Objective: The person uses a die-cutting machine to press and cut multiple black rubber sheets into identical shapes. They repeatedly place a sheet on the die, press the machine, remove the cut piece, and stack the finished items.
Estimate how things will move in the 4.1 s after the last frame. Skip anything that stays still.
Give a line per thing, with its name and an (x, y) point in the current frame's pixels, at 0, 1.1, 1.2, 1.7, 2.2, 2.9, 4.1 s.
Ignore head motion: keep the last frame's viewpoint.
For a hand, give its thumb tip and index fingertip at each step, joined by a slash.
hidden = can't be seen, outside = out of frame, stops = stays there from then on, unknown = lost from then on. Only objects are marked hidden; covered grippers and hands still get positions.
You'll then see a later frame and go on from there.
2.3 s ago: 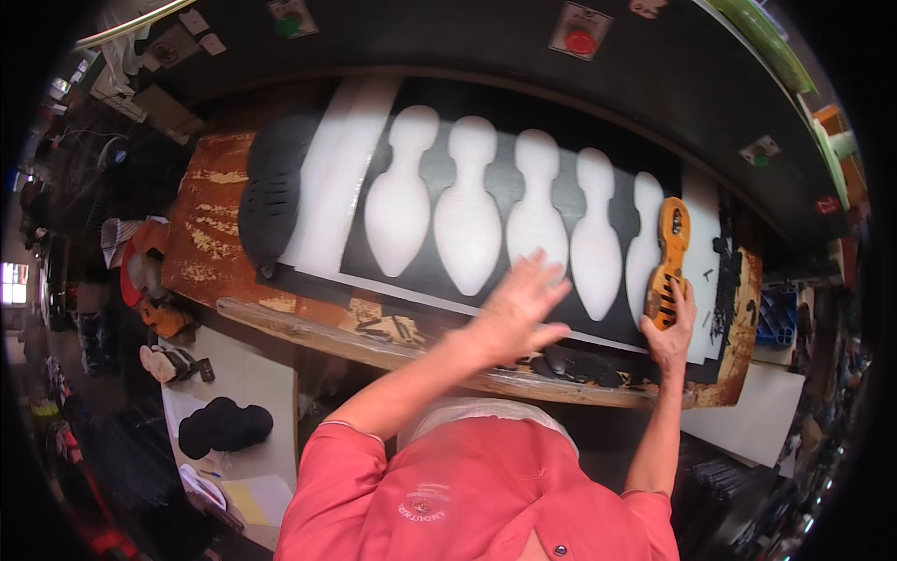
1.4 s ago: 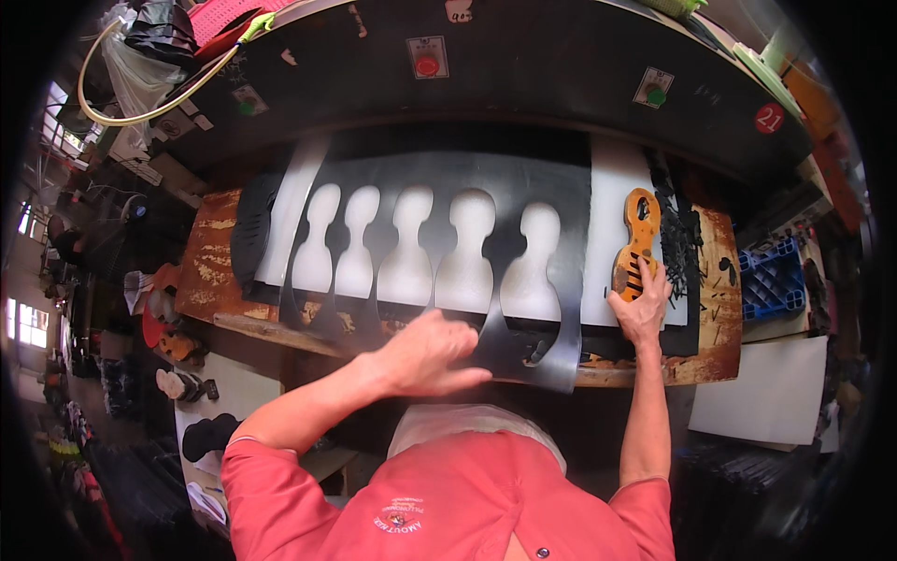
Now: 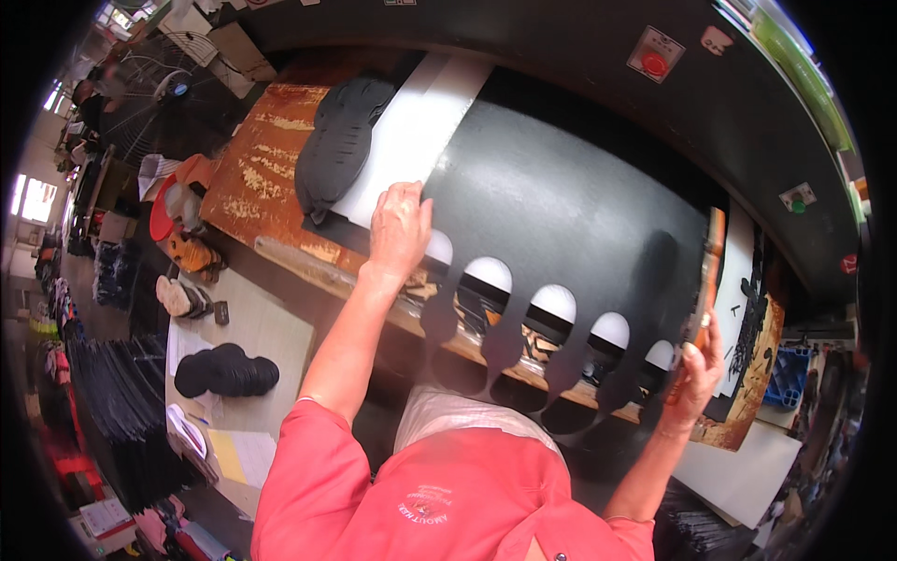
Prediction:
orange sole-shaped cutting die: (708, 280) (493, 146) (491, 155) (461, 170) hidden hidden (437, 135)
black rubber sheet with cutouts: (554, 231) (574, 195) (574, 195) (560, 259) (546, 328) (482, 305) (417, 103)
worn wooden sliding press table: (498, 245) (498, 245) (498, 245) (513, 258) (493, 290) (450, 278) (400, 194)
left hand: (427, 201)/(417, 183) (431, 210)/(427, 201) (431, 230)/(427, 221) (443, 292)/(431, 295) (416, 262)/(404, 266) (410, 277)/(397, 282) (394, 201)/(398, 179)
right hand: (688, 346)/(710, 307) (458, 209)/(493, 159) (468, 224)/(510, 175) (721, 270)/(707, 262) (706, 355)/(691, 353) (618, 335)/(618, 342) (432, 177)/(459, 143)

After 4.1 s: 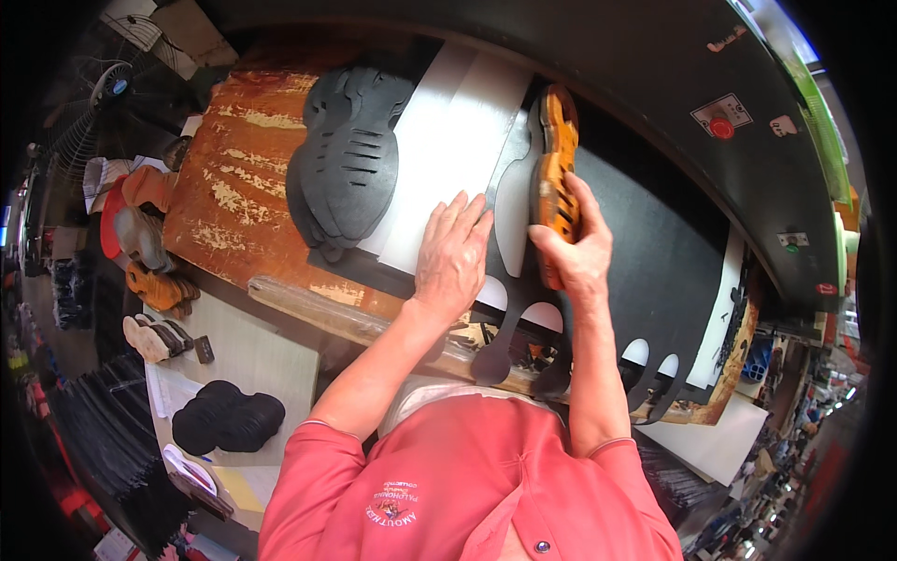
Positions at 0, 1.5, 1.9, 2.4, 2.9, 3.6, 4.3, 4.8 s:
orange sole-shaped cutting die: (556, 182) (607, 229) (602, 227) (599, 200) stops
stack of black rubber soles: (348, 158) (348, 158) (348, 158) (348, 158) (322, 138) (316, 129) (375, 110) (308, 100)
black slotted rubber sole: (516, 189) (441, 190) (338, 145) (298, 139) (303, 144) hidden hidden hidden
left hand: (477, 239)/(486, 213) (416, 221)/(418, 196) (321, 165)/(320, 132) (279, 160)/(260, 134) (296, 152)/(267, 148) (298, 138)/(270, 138) (310, 145)/(291, 135) (331, 152)/(295, 109)
right hand: (536, 229)/(564, 178) (572, 301)/(607, 250) (563, 297)/(595, 248) (562, 270)/(597, 218) (506, 212)/(529, 175) (365, 179)/(388, 132) (360, 188)/(376, 149) (350, 191)/(372, 140)

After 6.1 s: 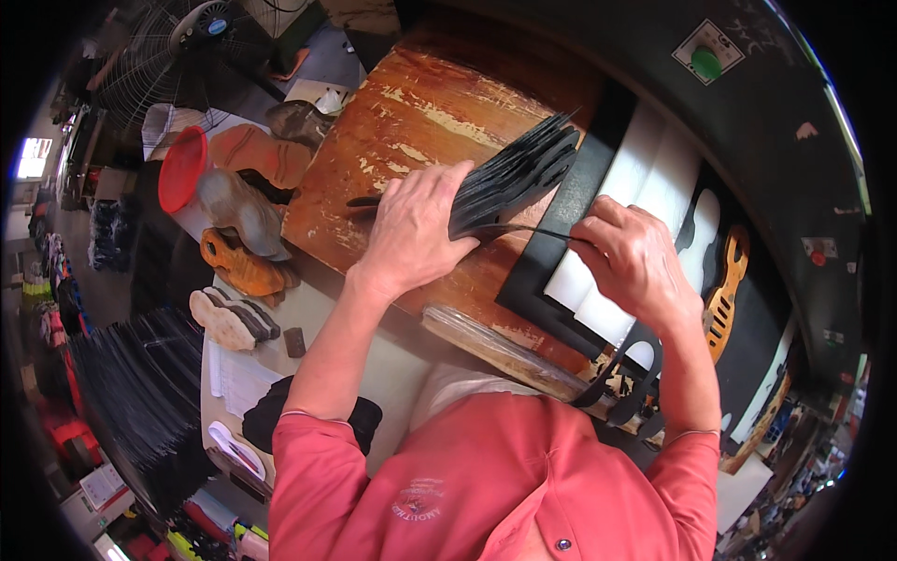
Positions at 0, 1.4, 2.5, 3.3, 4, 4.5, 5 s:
stack of black rubber soles: (498, 182) (483, 218) (458, 216) (443, 198) (445, 413) (346, 441) (327, 409)
left hand: (466, 237)/(468, 161) (434, 254)/(419, 183) (437, 254)/(402, 176) (432, 218)/(402, 165) (387, 414)/(380, 392) (294, 452)/(296, 431) (280, 434)/(287, 414)
right hand: (587, 242)/(587, 242) (531, 233)/(530, 178) (485, 247)/(468, 150) (478, 227)/(487, 182) (465, 434)/(461, 410) (380, 459)/(382, 418) (329, 430)/(328, 392)

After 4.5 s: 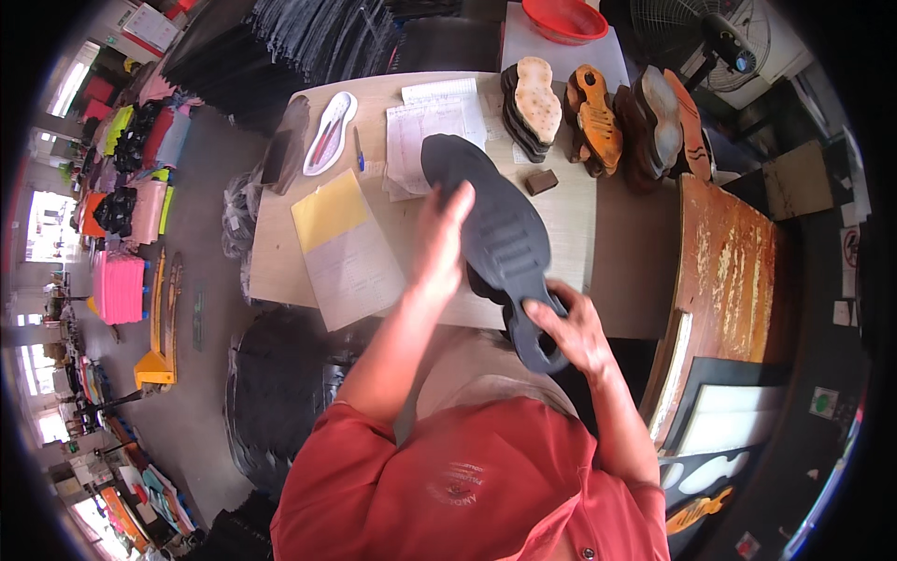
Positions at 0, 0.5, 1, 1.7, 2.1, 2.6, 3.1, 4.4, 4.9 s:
orange sole-shaped cutting die: (698, 511) (698, 511) (698, 511) (698, 511) (698, 511) (698, 511) (700, 507) (671, 512) (671, 512)
black rubber sheet with cutouts: (701, 494) (701, 494) (701, 494) (701, 494) (701, 494) (701, 494) (701, 494) (637, 538) (609, 531)
stack of black rubber soles: (505, 252) (486, 211) (499, 216) (496, 223) (479, 223) (479, 223) (479, 223) hidden hidden
worn wooden sliding press table: (722, 365) (722, 365) (722, 365) (722, 365) (722, 365) (722, 365) (722, 365) (630, 499) (598, 502)
left hand: (465, 188)/(469, 181) (423, 158)/(430, 161) (463, 160)/(452, 168) (460, 232)/(479, 226) (381, 186)/(385, 174) (673, 430)/(696, 405) (671, 478)/(690, 470) (609, 492)/(610, 490) (631, 475)/(629, 472)
right hand: (527, 308)/(539, 284) (514, 228)/(542, 212) (518, 215)/(514, 212) (535, 242)/(512, 240) (559, 289)/(552, 280) (640, 470)/(659, 467) (663, 498)/(686, 511) (656, 529)/(667, 536) outside

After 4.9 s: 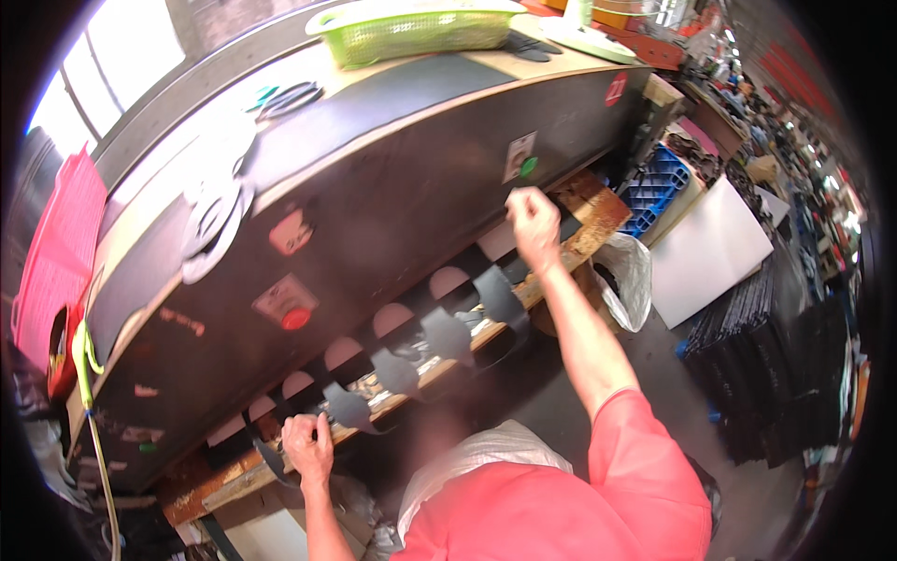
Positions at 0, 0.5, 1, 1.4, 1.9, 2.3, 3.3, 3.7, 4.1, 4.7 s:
orange sole-shaped cutting die: (304, 338) (304, 338) (304, 338) (304, 338) (304, 338) (304, 338) (304, 338) (337, 414) (359, 399) (599, 253)
black rubber sheet with cutouts: (392, 358) (387, 355) (380, 354) (399, 343) (432, 396) stops
worn wooden sliding press table: (406, 372) (429, 332) (429, 333) (434, 325) (428, 347) (423, 428) stops
left hand: (321, 417)/(318, 428) (307, 413)/(299, 418) (321, 417)/(312, 421) (338, 421)/(327, 422) (502, 378)/(495, 393) (503, 394)/(492, 408) (341, 464)/(335, 447) (326, 451)/(315, 423) (343, 441)/(329, 417) (355, 432)/(334, 414)
right hand: (513, 197)/(510, 207) (482, 283)/(486, 286) (483, 294)/(488, 295) (494, 322)/(499, 322) (541, 321)/(542, 317) (543, 348)/(550, 346) (411, 458)/(403, 411) (369, 471)/(358, 422) (395, 450)/(372, 396) (664, 287)/(592, 261)

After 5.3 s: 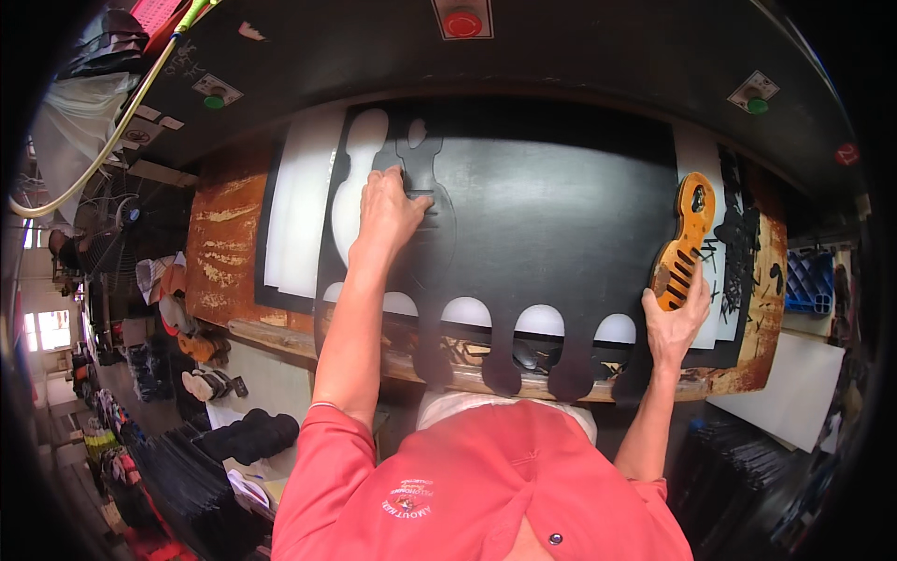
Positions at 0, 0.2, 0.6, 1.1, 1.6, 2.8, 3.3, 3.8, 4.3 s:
orange sole-shaped cutting die: (683, 241) (686, 242) (685, 242) (617, 228) (486, 178) hidden hidden hidden (483, 337)
black rubber sheet with cutouts: (512, 231) (512, 231) (512, 231) (512, 231) (512, 231) (494, 309) (543, 310) (532, 306) (526, 345)
black slotted rubber sole: (425, 196) (418, 209) (279, 193) (234, 235) (239, 245) hidden hidden hidden hidden
worn wooden sliding press table: (484, 252) (484, 252) (484, 252) (484, 252) (484, 252) (495, 310) (568, 307) (580, 312) (536, 368)
left hand: (422, 198)/(394, 170) (421, 193)/(402, 193) (262, 179)/(264, 172) (272, 211)/(264, 200) (439, 244)/(424, 208) (464, 336)/(455, 341) (470, 318)/(463, 307) (473, 332)/(466, 320) (423, 366)/(426, 348)
right hand: (656, 289)/(712, 260) (652, 291)/(703, 259) (657, 295)/(697, 257) (597, 304)/(631, 255) (483, 253)/(498, 200) (741, 299)/(728, 301) (656, 326)/(656, 330) (644, 339)/(644, 340) (475, 371)/(507, 334)

